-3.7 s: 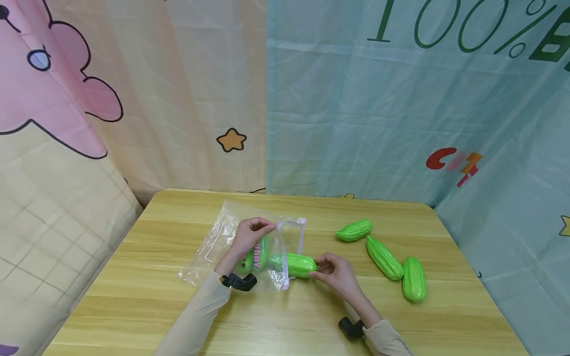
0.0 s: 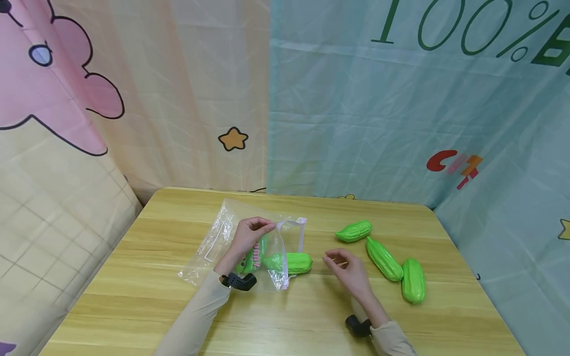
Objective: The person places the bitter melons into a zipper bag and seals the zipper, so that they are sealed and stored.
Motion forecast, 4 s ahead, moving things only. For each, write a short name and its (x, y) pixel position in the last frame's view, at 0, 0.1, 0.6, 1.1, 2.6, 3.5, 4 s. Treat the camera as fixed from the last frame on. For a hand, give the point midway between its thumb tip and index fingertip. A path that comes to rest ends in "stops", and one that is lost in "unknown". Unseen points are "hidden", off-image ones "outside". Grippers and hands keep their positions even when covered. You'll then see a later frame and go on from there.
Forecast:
right hand: (324, 258) (328, 256) (355, 249) (385, 252) (412, 274) stops

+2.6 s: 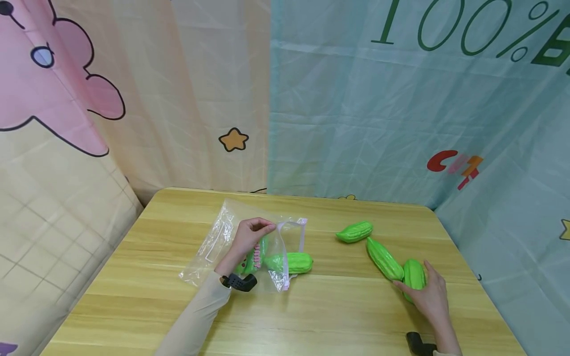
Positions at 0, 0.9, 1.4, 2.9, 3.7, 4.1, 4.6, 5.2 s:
green bitter melon: (414, 280) (414, 280) (415, 279) (420, 274) (419, 266) (412, 261) (396, 259) (377, 260)
right hand: (412, 275) (412, 278) (414, 279) (422, 277) (420, 270) (412, 266) (397, 265) (381, 269)

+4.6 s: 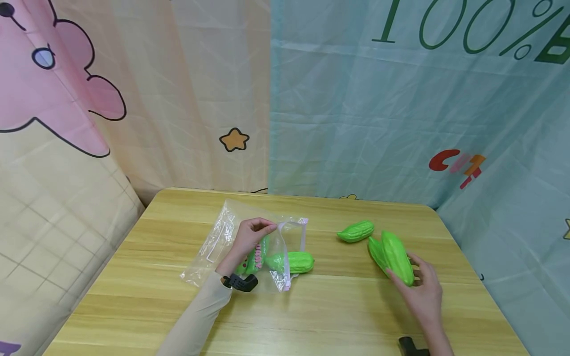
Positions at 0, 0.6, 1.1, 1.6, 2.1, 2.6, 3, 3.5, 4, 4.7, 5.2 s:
green bitter melon: (397, 259) (379, 260) (366, 260) (355, 262) (350, 262) (346, 260) (344, 262) (342, 263) (340, 264) (337, 266) (334, 265)
right hand: (399, 265) (382, 269) (372, 270) (364, 271) (361, 271) (358, 268) (357, 268) (356, 269) (353, 272) (350, 272) (346, 271)

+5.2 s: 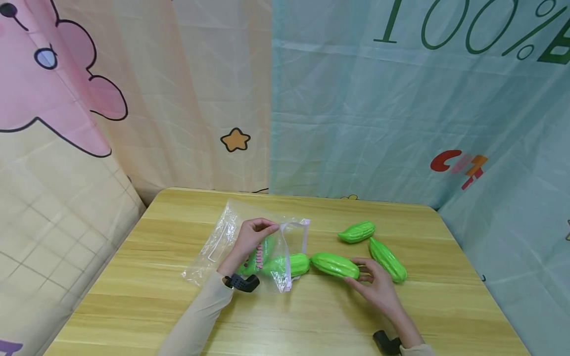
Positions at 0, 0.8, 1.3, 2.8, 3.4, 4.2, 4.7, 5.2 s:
green bitter melon: (286, 266) (283, 267) (282, 265) (280, 264) (279, 263) (279, 263) stops
green bitter melon: (335, 266) (330, 265) (333, 265) (321, 271) (318, 271) (313, 271) (310, 270) (307, 270)
right hand: (347, 272) (342, 272) (346, 272) (333, 276) (330, 276) (328, 279) (326, 279) (323, 278)

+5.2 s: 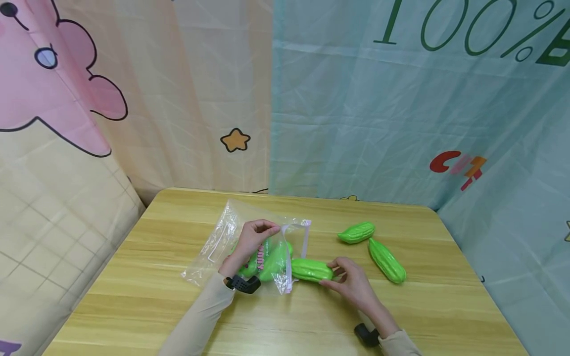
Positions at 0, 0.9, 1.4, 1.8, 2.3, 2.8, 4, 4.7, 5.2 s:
green bitter melon: (274, 262) (272, 262) (269, 261) (267, 260) (265, 259) (263, 260) (261, 258) stops
green bitter melon: (306, 270) (303, 269) (301, 269) (299, 268) (298, 266) (296, 264) (294, 260) stops
right hand: (323, 278) (320, 276) (317, 277) (316, 277) (315, 276) (313, 275) (309, 272) stops

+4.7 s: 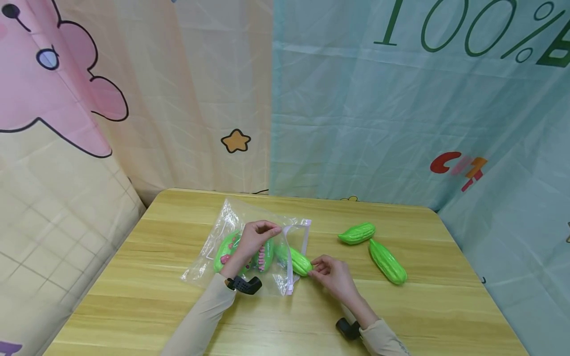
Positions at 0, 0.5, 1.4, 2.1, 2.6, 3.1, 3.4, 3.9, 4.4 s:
right hand: (309, 272) (307, 270) (306, 267) (309, 270) (330, 258) (352, 253) (361, 251) (372, 254) (381, 256)

